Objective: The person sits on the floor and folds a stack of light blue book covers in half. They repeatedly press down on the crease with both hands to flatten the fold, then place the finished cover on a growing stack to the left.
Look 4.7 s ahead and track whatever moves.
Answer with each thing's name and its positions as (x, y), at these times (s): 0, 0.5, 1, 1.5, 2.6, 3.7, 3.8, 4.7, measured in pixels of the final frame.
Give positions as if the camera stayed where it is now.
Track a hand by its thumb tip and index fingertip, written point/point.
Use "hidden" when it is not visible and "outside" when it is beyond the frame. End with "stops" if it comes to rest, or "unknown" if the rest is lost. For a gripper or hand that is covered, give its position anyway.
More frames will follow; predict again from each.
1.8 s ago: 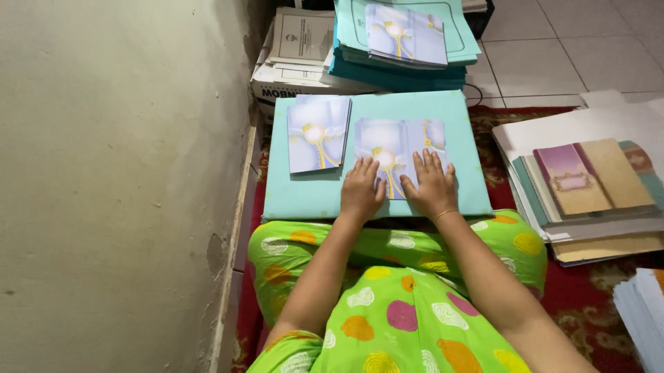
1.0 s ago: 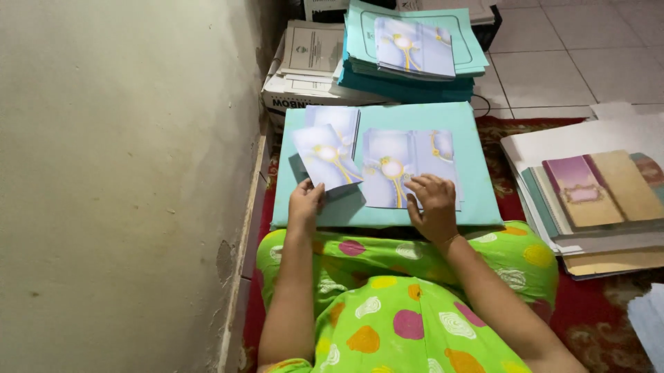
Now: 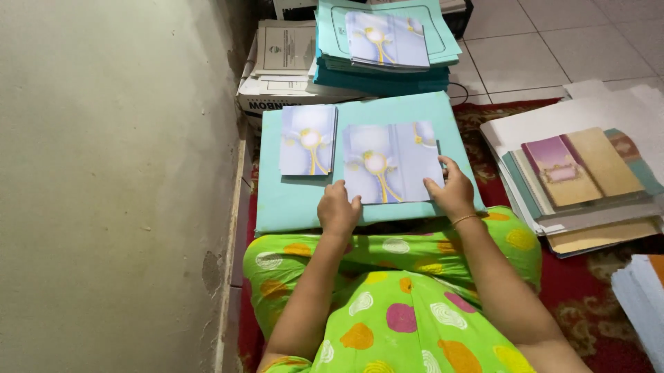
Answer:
left hand: (357, 198)/(342, 184) (387, 184)/(373, 159) (382, 182)/(371, 160) stops
right hand: (425, 182)/(440, 157) (407, 181)/(410, 162) (388, 184)/(396, 162) (385, 164)/(394, 143) (404, 205)/(416, 183) (385, 172)/(395, 152) (389, 191)/(399, 171) (424, 202)/(439, 182)

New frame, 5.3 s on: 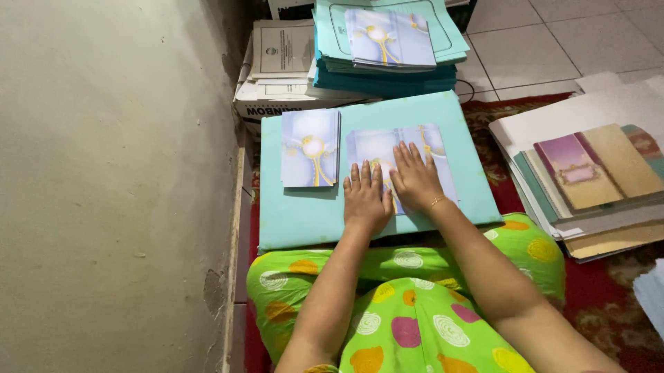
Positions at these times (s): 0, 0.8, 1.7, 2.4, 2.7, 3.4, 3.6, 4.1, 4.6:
left hand: (390, 191)/(378, 166) (390, 191)/(378, 166) (391, 190)/(379, 165) (419, 151)/(408, 128) (426, 219)/(424, 186) (418, 199)/(422, 166) (415, 161)/(407, 136) (386, 219)/(361, 193) (418, 161)/(404, 136)
right hand: (391, 172)/(394, 149) (397, 199)/(399, 176) (447, 185)/(461, 166) (425, 176)/(431, 153) stops

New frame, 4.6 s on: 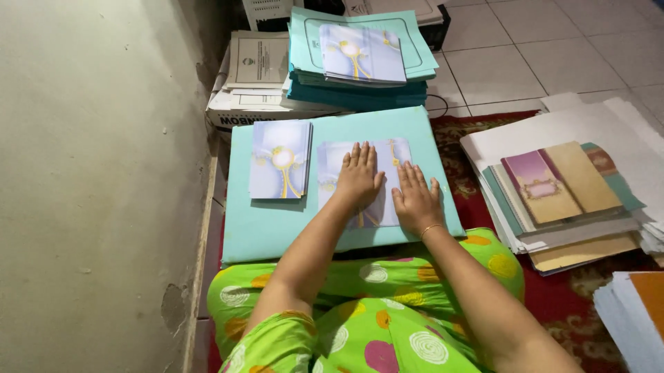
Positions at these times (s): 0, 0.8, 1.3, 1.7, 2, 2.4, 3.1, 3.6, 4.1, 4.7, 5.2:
left hand: (385, 174)/(372, 149) (390, 204)/(383, 176) (389, 177)/(377, 152) (358, 243)/(345, 211) (383, 227)/(372, 197) (385, 201)/(379, 174) (382, 229)/(381, 197) (385, 192)/(376, 168) (353, 212)/(330, 189) (361, 216)/(348, 188) (355, 208)/(328, 185)
right hand: (392, 189)/(397, 168) (391, 192)/(396, 169) (392, 191)/(395, 168) (390, 190)/(394, 168) (391, 190)/(394, 167) (391, 190)/(395, 168) (390, 190)/(394, 168) (390, 190)/(394, 168) (380, 193)/(396, 174) (362, 203)/(363, 182) (373, 196)/(391, 175)

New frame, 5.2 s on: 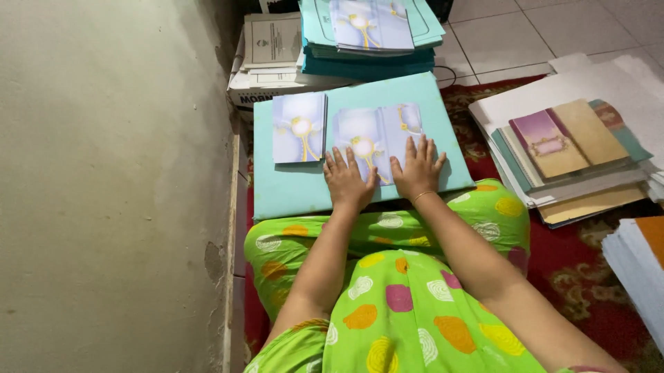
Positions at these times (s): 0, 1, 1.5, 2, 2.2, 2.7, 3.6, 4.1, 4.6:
light blue cover with gold ornament: (381, 146) (386, 153) (388, 150) (400, 130) (404, 126) (376, 164) (365, 160) (371, 147) (371, 147)
light blue cover with gold ornament: (298, 127) (298, 127) (298, 127) (298, 127) (298, 127) (298, 127) (298, 127) (316, 155) (376, 152)
stack of light blue covers: (381, 147) (385, 152) (385, 151) (393, 130) (395, 128) (384, 163) stops
left hand: (375, 169)/(349, 150) (357, 148)/(333, 150) (344, 139)/(340, 152) (352, 147)/(353, 126) (342, 153)/(342, 137) (344, 184)/(334, 164) (330, 178)/(309, 156) (323, 189)/(328, 184) (356, 179)/(346, 172)
right hand: (392, 158)/(408, 138) (423, 149)/(433, 132) (424, 148)/(431, 134) (424, 147)/(448, 126) (427, 144)/(433, 120) (419, 170)/(424, 139) (398, 170)/(402, 149) (346, 166)/(344, 166) (392, 164)/(381, 157)

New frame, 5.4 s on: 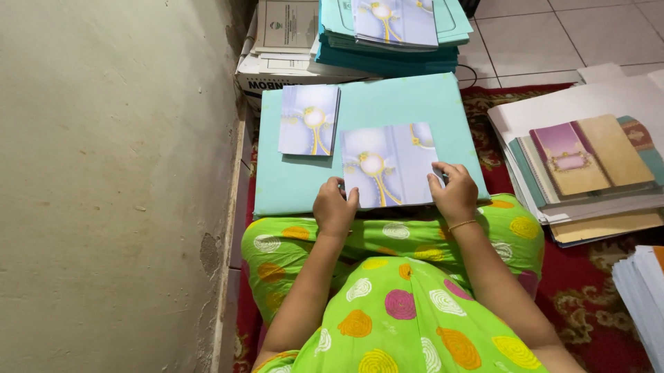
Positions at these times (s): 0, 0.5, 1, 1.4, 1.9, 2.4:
left hand: (356, 191)/(343, 184) (384, 177)/(376, 151) (378, 179)/(376, 153) (378, 176)/(367, 151) stops
right hand: (429, 177)/(433, 166) (428, 178)/(431, 166) (381, 149)/(384, 127) (385, 192)/(386, 167) (386, 190)/(388, 164) (385, 173)/(390, 148)

